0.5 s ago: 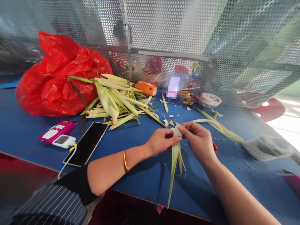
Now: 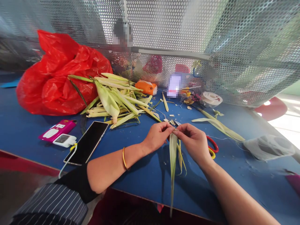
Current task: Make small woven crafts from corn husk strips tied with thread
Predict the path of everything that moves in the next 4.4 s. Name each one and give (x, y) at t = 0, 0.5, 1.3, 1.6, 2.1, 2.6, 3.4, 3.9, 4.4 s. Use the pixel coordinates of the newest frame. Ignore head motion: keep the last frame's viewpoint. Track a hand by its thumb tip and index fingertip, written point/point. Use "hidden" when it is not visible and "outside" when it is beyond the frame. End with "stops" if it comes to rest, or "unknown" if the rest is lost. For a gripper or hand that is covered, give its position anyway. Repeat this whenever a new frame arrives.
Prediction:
corn husk strip bundle: (173, 153) (175, 154) (170, 150) (171, 146) (173, 148) (169, 144) (172, 135) (167, 133) (166, 132)
left hand: (175, 128)/(174, 133) (174, 129)/(173, 134) (171, 125)/(171, 128) (174, 126)/(172, 130) (174, 127)/(172, 132) (174, 128)/(172, 132) (171, 129)/(172, 132) (165, 124)/(166, 128) (166, 124)/(167, 127)
right hand: (175, 131)/(176, 132) (176, 131)/(177, 135) (171, 133)/(173, 133) (173, 130)/(176, 134) (175, 130)/(176, 133) (175, 129)/(176, 132) (183, 133)/(183, 134) (207, 192)/(202, 189) (199, 148)/(197, 139)

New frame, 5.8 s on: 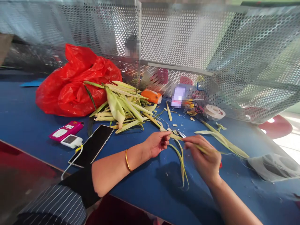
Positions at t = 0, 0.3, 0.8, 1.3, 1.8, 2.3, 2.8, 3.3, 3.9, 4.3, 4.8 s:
corn husk strip bundle: (177, 137) (181, 145) (174, 152) (165, 134) (164, 132) (166, 136) (170, 143) (172, 148) (175, 142) (179, 141) (183, 143)
narrow corn husk strip: (180, 159) (180, 159) (180, 159) (180, 159) (180, 159) (178, 148) (181, 152) (181, 145) hidden hidden hidden
left hand: (172, 133)/(169, 137) (165, 128)/(167, 128) (184, 147)/(184, 152) (167, 127)/(170, 127) (167, 128)/(170, 129) (169, 130)/(173, 132) (176, 139)/(179, 141) (178, 142)/(181, 144) (176, 139)/(178, 147) (181, 142)/(180, 150) (184, 142)/(182, 152)
right hand: (187, 142)/(182, 141) (200, 132)/(195, 137) (185, 135)/(182, 137) (167, 147)/(166, 150) (189, 153)/(180, 155) (181, 155)/(182, 160) (181, 139)/(184, 143) (184, 136)/(185, 140) (181, 138)/(183, 143) (182, 135)/(182, 141) (192, 133)/(192, 136)

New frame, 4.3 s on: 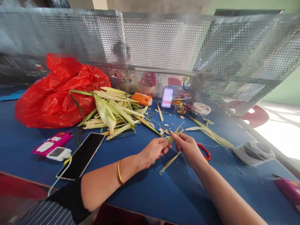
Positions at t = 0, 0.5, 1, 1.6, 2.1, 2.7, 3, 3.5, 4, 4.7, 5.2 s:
corn husk strip bundle: (170, 140) (172, 141) (153, 161) (153, 151) (154, 146) (161, 148) (162, 151) (156, 144) (155, 145) (152, 141) (151, 142)
narrow pale corn husk strip: (171, 162) (171, 162) (171, 162) (169, 163) (181, 140) (168, 151) (169, 155) hidden hidden hidden hidden
left hand: (171, 141)/(171, 149) (173, 141)/(173, 151) (173, 141)/(170, 148) (161, 133)/(163, 134) (155, 128)/(158, 129) (164, 132)/(167, 135) (166, 133)/(169, 134) (158, 125)/(160, 125) (156, 124)/(158, 124) (149, 119)/(150, 118) (149, 120)/(151, 119)
right hand: (171, 134)/(172, 140) (180, 131)/(180, 134) (169, 141)/(170, 143) (177, 156)/(172, 155) (177, 136)/(179, 139) (164, 143)/(167, 148) (165, 142)/(168, 147) (159, 149)/(157, 150) (153, 154)/(153, 162) (153, 165)/(156, 146) (159, 160)/(155, 158)

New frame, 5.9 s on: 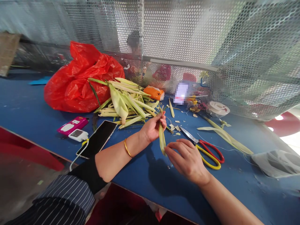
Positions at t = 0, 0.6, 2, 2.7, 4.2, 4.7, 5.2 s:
corn husk strip bundle: (162, 135) (162, 136) (163, 136) (167, 143) (163, 140) (165, 143) (182, 132)
red and yellow scissors: (201, 146) (201, 146) (201, 146) (201, 146) (196, 140) (192, 147) (268, 178)
thin white thread: (229, 149) (229, 149) (229, 149) (229, 149) (229, 149) (229, 149) (224, 145)
left hand: (161, 114)/(164, 112) (161, 113)/(163, 112) (163, 116)/(166, 112) (184, 130)/(183, 133) (180, 126)/(181, 129) (185, 133)/(184, 135) (207, 145)/(208, 146)
right hand: (170, 152)/(164, 151) (166, 152)/(166, 155) (170, 152)/(166, 155) (184, 134)/(184, 132) (200, 152)/(204, 148) (201, 160)/(198, 149) (254, 178)/(255, 179)

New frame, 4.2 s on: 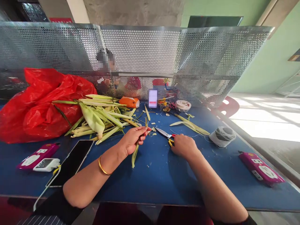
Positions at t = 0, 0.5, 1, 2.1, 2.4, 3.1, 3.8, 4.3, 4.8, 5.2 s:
corn husk strip bundle: (137, 145) (140, 147) (157, 133) (154, 144) (157, 148) (163, 155) (156, 151) (136, 144) (139, 141) (142, 139)
red and yellow scissors: (170, 137) (167, 144) (215, 150) (175, 132) (192, 128) (194, 155) (205, 151) (189, 151) stops
thin white thread: (192, 136) (192, 136) (186, 135) (168, 132) (173, 136) (182, 141) (175, 136) (146, 145) (149, 137) (155, 128)
left hand: (150, 129)/(151, 131) (154, 133)/(154, 135) (177, 138)/(177, 139) (157, 128)/(159, 128) (163, 133)/(165, 134) (172, 141)/(174, 142) (165, 135)/(166, 137) (153, 130)/(150, 133) (150, 129)/(149, 131) (153, 132)/(152, 133)
right hand: (174, 146)/(177, 142) (176, 153)/(173, 144) (206, 154)/(209, 154) (180, 136)/(176, 130) (185, 131)/(188, 125) (187, 158)/(190, 144) (194, 146)/(197, 152) (176, 145)/(174, 143) (153, 130)/(155, 135) (160, 127)/(161, 132)

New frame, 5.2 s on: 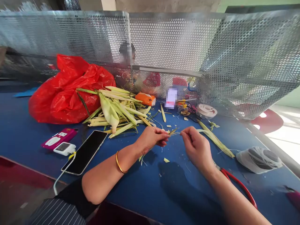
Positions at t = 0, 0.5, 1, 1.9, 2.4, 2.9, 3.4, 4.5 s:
corn husk strip bundle: (157, 141) (170, 143) (160, 131) (171, 135) (161, 132) (159, 143) (167, 130) (158, 144)
thin white thread: (177, 133) (175, 140) (166, 141) (171, 138) (165, 140) (172, 141) (168, 135) (171, 136)
left hand: (171, 136)/(169, 137) (175, 144)/(176, 144) (167, 131)/(168, 131) (170, 137)/(172, 131) (165, 131)/(169, 131) (169, 147)/(171, 146) (167, 129)/(161, 126) (171, 133)/(170, 130)
right hand: (182, 133)/(182, 139) (175, 134)/(177, 140) (171, 144)/(168, 149) (171, 139)/(173, 145) (170, 144)/(168, 150) (176, 139)/(176, 145) (173, 135)/(173, 141) (173, 137)/(174, 144)

